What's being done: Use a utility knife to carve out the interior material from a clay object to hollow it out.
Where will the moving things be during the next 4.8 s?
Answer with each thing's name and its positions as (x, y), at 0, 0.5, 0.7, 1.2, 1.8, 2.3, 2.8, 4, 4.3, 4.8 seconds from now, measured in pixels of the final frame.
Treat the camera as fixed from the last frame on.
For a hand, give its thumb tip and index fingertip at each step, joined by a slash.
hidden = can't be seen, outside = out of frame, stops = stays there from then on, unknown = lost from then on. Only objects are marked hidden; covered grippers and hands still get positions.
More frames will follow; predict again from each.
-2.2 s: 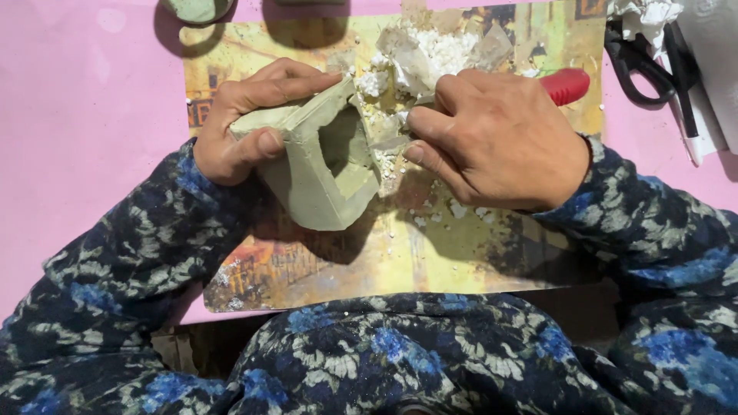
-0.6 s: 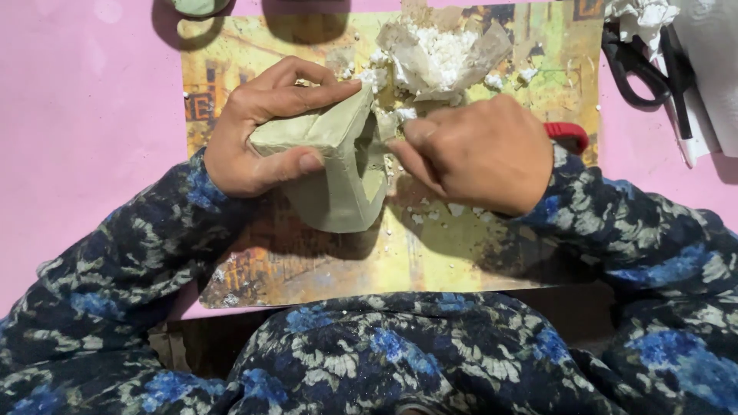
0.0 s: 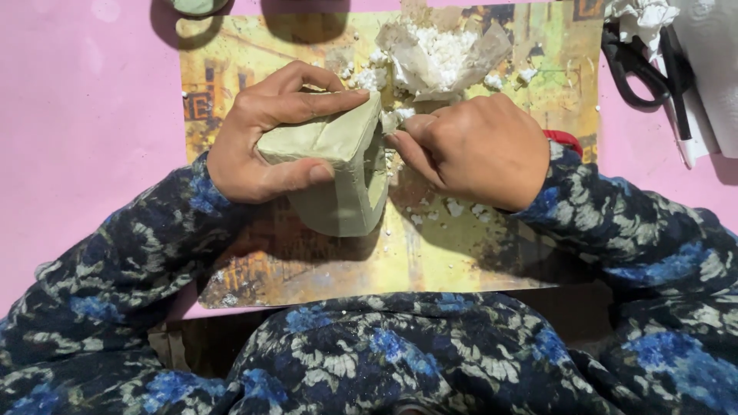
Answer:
pale green clay block: (332, 163) (330, 158) (332, 164) (329, 154) (333, 162) (334, 161) (335, 162) (333, 161) (331, 159) (317, 153)
red utility knife: (479, 139) (491, 155) (482, 133) (480, 161) (491, 153) (486, 150) (483, 161) (484, 152) (488, 160) (491, 122)
left hand: (326, 181)/(354, 99) (321, 167)/(346, 98) (330, 185)/(355, 103) (321, 158)/(348, 85) (332, 184)/(360, 102) (330, 176)/(360, 99) (335, 181)/(362, 100) (330, 177)/(357, 99) (324, 171)/(350, 100) (278, 122)/(338, 88)
right hand: (393, 143)/(430, 152) (402, 156)/(441, 165) (394, 139)/(438, 146) (394, 153)/(436, 167) (403, 150)/(444, 161) (395, 150)/(436, 158) (392, 159)/(432, 174) (394, 154)/(439, 163) (397, 160)/(442, 171) (411, 142)/(444, 135)

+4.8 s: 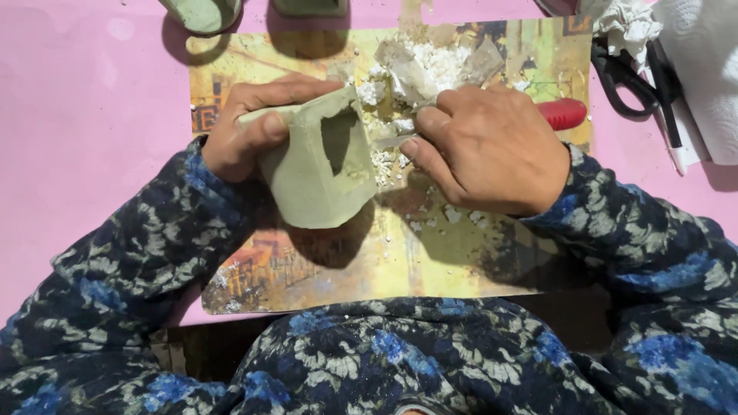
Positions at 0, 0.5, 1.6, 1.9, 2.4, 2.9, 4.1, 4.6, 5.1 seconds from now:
pale green clay block: (316, 158) (325, 165) (322, 148) (325, 162) (327, 165) stops
red utility knife: (484, 127) (477, 147) (471, 161) (464, 161) (459, 158) (456, 163) (454, 147) stops
left hand: (278, 128)/(336, 95) (306, 121)/(334, 118) (335, 182)/(318, 61) (337, 196)/(329, 81) (338, 206)/(336, 84) (337, 200)/(338, 83) (334, 200)/(342, 85) stops
right hand: (407, 146)/(439, 140) (399, 167)/(437, 162) (390, 180)/(421, 172) (384, 180)/(414, 170) (373, 171)/(405, 163) (370, 167)/(404, 166) stops

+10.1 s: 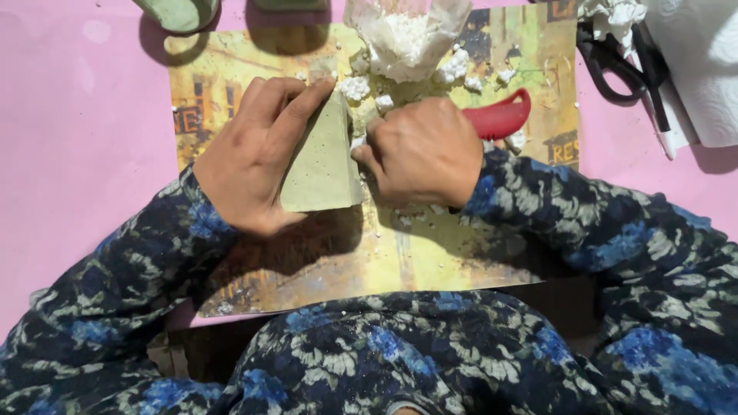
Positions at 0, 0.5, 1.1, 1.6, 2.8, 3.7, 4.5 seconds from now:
pale green clay block: (322, 154) (322, 155) (322, 153) (320, 156) (304, 161) stops
left hand: (324, 202)/(326, 75) (331, 205)/(326, 79) (331, 203)/(326, 77) (326, 208)/(325, 80) (304, 218)/(316, 87) (307, 203)/(321, 88) (305, 204)/(321, 89)
right hand: (359, 156)/(401, 162) (358, 153)/(400, 157) (355, 150)/(393, 149) (355, 150)/(394, 153) (376, 164)/(420, 160) (360, 129)/(396, 131) (352, 133)/(384, 126)

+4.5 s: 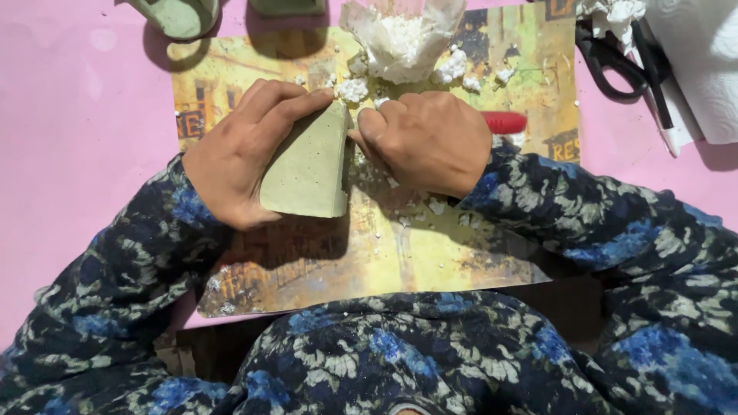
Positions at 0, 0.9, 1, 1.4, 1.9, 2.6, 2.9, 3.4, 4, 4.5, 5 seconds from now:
red utility knife: (434, 127) (429, 127) (430, 121) (428, 128) (427, 127) (432, 131) (431, 134) (447, 168) (440, 157) (440, 144) (478, 143)
left hand: (308, 206)/(325, 93) (311, 211)/(324, 95) (314, 206)/(326, 94) (318, 208)/(328, 95) (320, 208)/(331, 95) (324, 207)/(330, 93) (318, 208)/(330, 94) (315, 207)/(329, 93) (319, 209)/(331, 94) (320, 207)/(328, 94) (295, 203)/(307, 92)
right hand: (355, 136)/(388, 128) (371, 150)/(392, 133) (361, 139)/(391, 131) (368, 139)/(388, 131) (370, 137)/(387, 127) (382, 142)/(395, 138) (373, 143)/(392, 139) (368, 177)/(404, 173) (359, 178)/(394, 173) (362, 160)/(394, 158) (401, 154)/(445, 166)

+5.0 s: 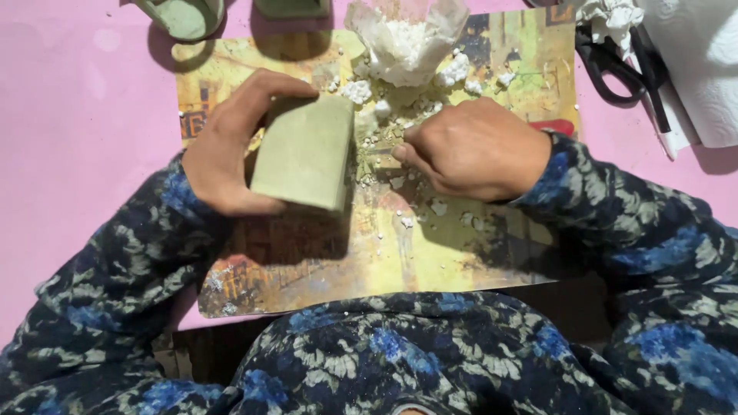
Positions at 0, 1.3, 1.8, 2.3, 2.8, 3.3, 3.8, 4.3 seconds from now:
pale green clay block: (303, 152) (286, 123) (323, 134) (309, 120) (298, 134) (316, 161) (294, 134) (294, 127)
red utility knife: (475, 141) (493, 130) (489, 136) (483, 137) (483, 156) (464, 151) (459, 155) (452, 155)
left hand: (295, 200)/(307, 90) (275, 89)/(320, 88) (310, 103)/(330, 100) (299, 196)/(318, 39) (264, 192)/(293, 118) (269, 182)/(322, 116) (276, 201)/(290, 71) (286, 201)/(282, 66)
right hand: (399, 152)/(443, 165) (418, 141)/(448, 147) (416, 143)/(443, 147) (409, 142)/(437, 144) (412, 149)/(448, 164) (399, 150)/(423, 159) (391, 152)/(418, 161) (382, 155)/(405, 166)

